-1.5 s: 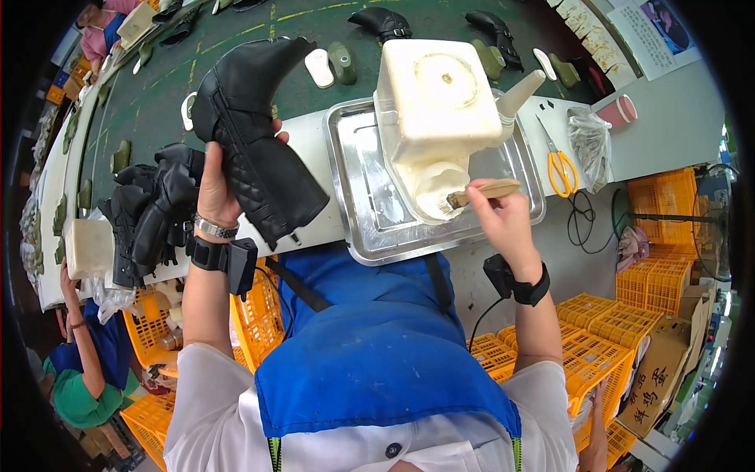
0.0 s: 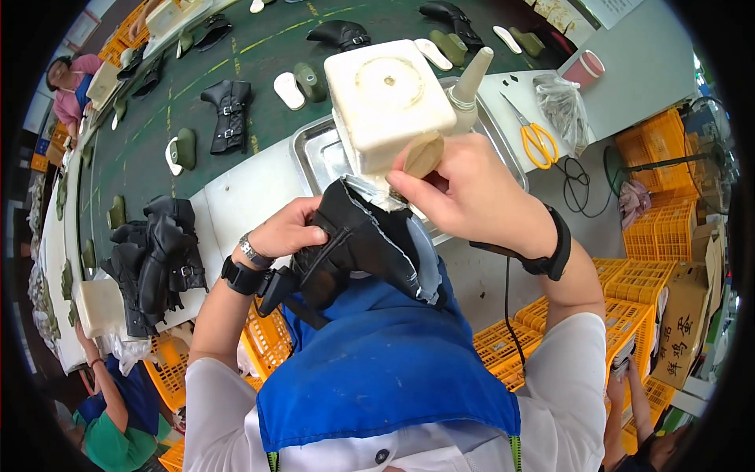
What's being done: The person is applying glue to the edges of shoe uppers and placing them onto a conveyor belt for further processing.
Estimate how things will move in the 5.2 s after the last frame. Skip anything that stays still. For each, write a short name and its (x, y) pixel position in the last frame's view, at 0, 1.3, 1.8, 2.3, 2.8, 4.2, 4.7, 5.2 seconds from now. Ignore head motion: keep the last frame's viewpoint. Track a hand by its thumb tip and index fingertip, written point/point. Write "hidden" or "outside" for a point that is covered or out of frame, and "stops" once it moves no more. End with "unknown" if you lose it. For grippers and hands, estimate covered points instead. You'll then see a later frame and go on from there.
wooden-handled glue brush: (415, 163) (521, 166) (494, 164) (499, 163) (492, 157) (410, 196) (522, 176) (554, 165)
black buckled boot upper: (354, 245) (285, 190) (262, 173) (231, 181) (239, 149) (297, 142) (219, 148) (116, 108)
left hand: (325, 238)/(350, 216) (235, 201)/(279, 180) (213, 190)/(270, 150) (205, 217)/(249, 153) (277, 205)/(224, 152) (300, 187)/(273, 138) (259, 185)/(222, 149) (130, 99)/(112, 108)
right hand: (397, 182)/(418, 184) (538, 153)/(526, 157) (515, 151)/(500, 155) (513, 154)/(499, 160) (509, 145)/(502, 145) (386, 179)/(387, 168) (520, 170)/(515, 158) (552, 159)/(547, 150)

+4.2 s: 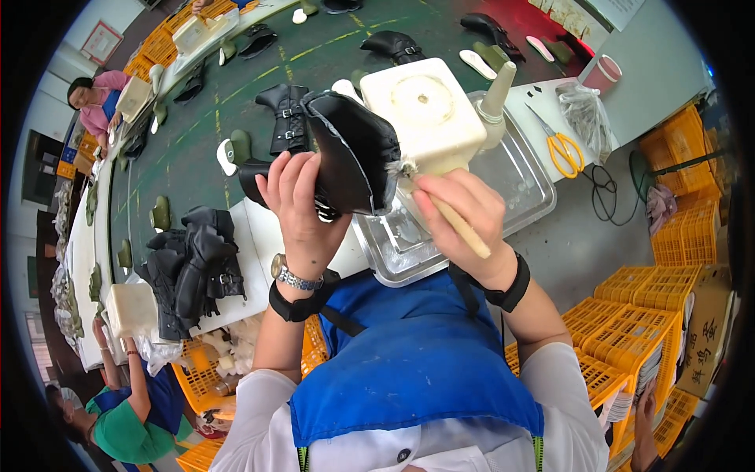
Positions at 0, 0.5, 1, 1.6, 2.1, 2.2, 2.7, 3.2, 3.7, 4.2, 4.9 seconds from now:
wooden-handled glue brush: (444, 209) (547, 185) (577, 173) (569, 170) (548, 171) (548, 173) (538, 179) (412, 180) (358, 179) (368, 167) (490, 198)
black buckled boot upper: (336, 159) (269, 161) (153, 124) (200, 176) (206, 176) stops
black buckled boot upper: (201, 267) (201, 267) (201, 267) (201, 267) (201, 267) (201, 267) (204, 259) (362, 246) (334, 226) (297, 201) (302, 230)
left hand: (339, 202)/(314, 156) (300, 200)/(262, 166) (164, 117)/(146, 124) (201, 178)/(199, 175) (157, 252)/(133, 227) (180, 281)/(157, 264) (206, 290)/(183, 269) (339, 283)/(358, 258) (348, 279)/(294, 227) (324, 245)/(254, 202) (294, 270)/(298, 215)
right hand: (421, 193)/(422, 183) (545, 180)/(539, 169) (575, 167)/(570, 159) (557, 156)/(555, 154) (545, 164)/(537, 153) (546, 166)/(538, 155) (535, 170)/(528, 158) (394, 191)/(396, 173) (339, 193)/(349, 179) (349, 174)/(353, 155) (474, 199)/(473, 196)

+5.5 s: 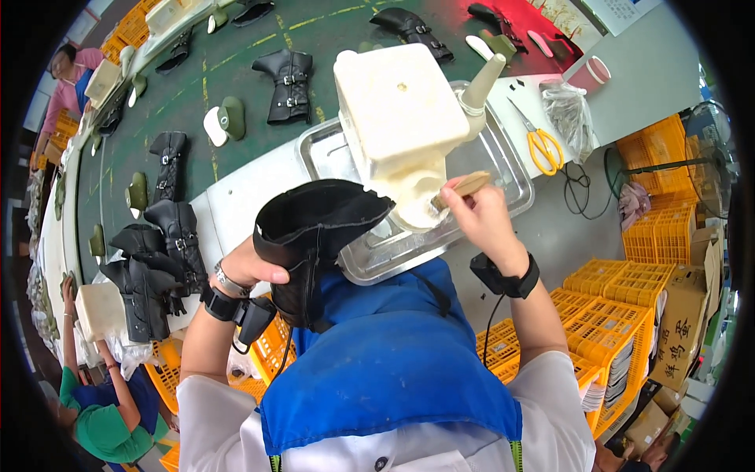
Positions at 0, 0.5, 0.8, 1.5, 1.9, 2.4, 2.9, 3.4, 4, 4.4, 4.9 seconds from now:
wooden-handled glue brush: (460, 190) (461, 202) (492, 196) (477, 216) (465, 202) (429, 174) (427, 163) (431, 149) (516, 162) (523, 160) (528, 157)
black buckled boot upper: (296, 237) (320, 247) (325, 251) (363, 259) (357, 253) (352, 240) (341, 232) (314, 200) (265, 198) (256, 200) (319, 163)
right hand: (448, 194)/(451, 192) (452, 203)/(454, 201) (482, 192)/(481, 199) (447, 221)/(449, 213) (439, 207)/(441, 200) (408, 177)/(418, 180) (404, 166)/(405, 165) (412, 153)/(407, 154) (517, 155)/(505, 156) (535, 152)/(516, 147) (544, 150)/(525, 147)

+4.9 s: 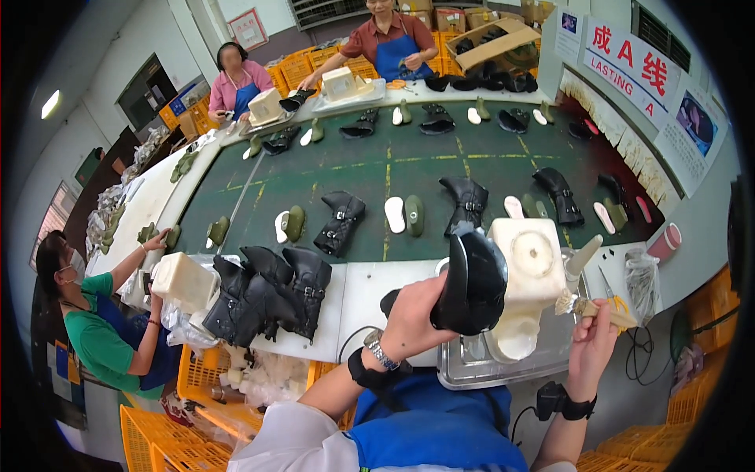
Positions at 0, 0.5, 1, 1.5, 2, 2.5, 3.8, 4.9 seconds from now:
wooden-handled glue brush: (596, 310) (557, 306) (546, 312) (518, 314) (522, 328) (568, 322) (531, 334) (541, 340)
black buckled boot upper: (466, 283) (460, 281) (449, 278) (434, 278) (439, 279) (380, 269) (449, 378) (440, 370)
left hand: (456, 328)/(453, 268) (464, 319)/(470, 270) (456, 318)/(457, 268) (432, 297)/(438, 271) (441, 313)/(444, 274) (385, 285)/(404, 258) (453, 361)/(471, 368) (442, 360)/(463, 354)
right hand: (608, 305)/(596, 303) (545, 299)/(543, 299) (527, 302)/(529, 300) (501, 312)/(497, 315) (505, 313)/(511, 310) (556, 320)/(554, 319) (510, 338)/(513, 337) (524, 349)/(526, 350)

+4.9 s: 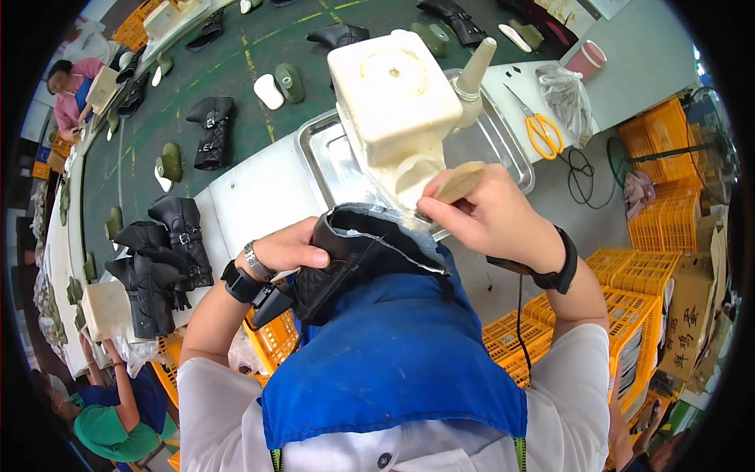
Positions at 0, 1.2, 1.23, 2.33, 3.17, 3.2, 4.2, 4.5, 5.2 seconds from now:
wooden-handled glue brush: (451, 189) hidden hidden (556, 150) (520, 151) (521, 151) (354, 169) (328, 174) (438, 144)
black buckled boot upper: (354, 257) (126, 199) (128, 199) (153, 180) stops
black buckled boot upper: (153, 291) hidden hidden (160, 291) (157, 291) (157, 291) (308, 209) (284, 198) (223, 198)
left hand: (325, 260)/(360, 235) (124, 185)/(112, 183) (128, 189)/(116, 186) (173, 312)/(147, 282) (203, 299)/(163, 299) (199, 302)/(162, 304) (307, 255)/(303, 196) (354, 263)/(266, 187) (271, 232)/(213, 170)
right hand: (428, 209)/(434, 208) (570, 115)/(558, 131) (569, 117)/(558, 133) (563, 141)/(551, 137) (521, 138)/(507, 134) (519, 140)/(505, 134) (330, 202)/(332, 172) (303, 198)/(304, 187) (421, 157)/(417, 137)

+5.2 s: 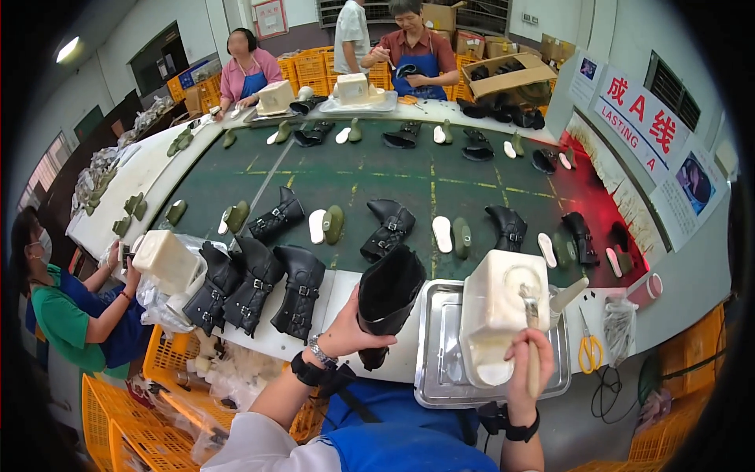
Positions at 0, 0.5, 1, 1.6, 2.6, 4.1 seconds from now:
wooden-handled glue brush: (532, 342) (568, 372) (548, 356) (543, 366) (539, 367) (512, 344)
black buckled boot upper: (387, 301) (401, 320) (436, 318) (442, 363) (447, 365) (442, 348)
left hand: (397, 341)/(381, 273) (390, 353)/(419, 302) (410, 340)/(441, 323) (420, 372)/(443, 373) (409, 399)/(448, 363) (425, 372)/(450, 335)
right hand: (519, 346)/(523, 334) (566, 367)/(566, 362) (544, 350)/(540, 350) (537, 361)/(534, 363) (523, 362)/(524, 360) (499, 343)/(500, 343)

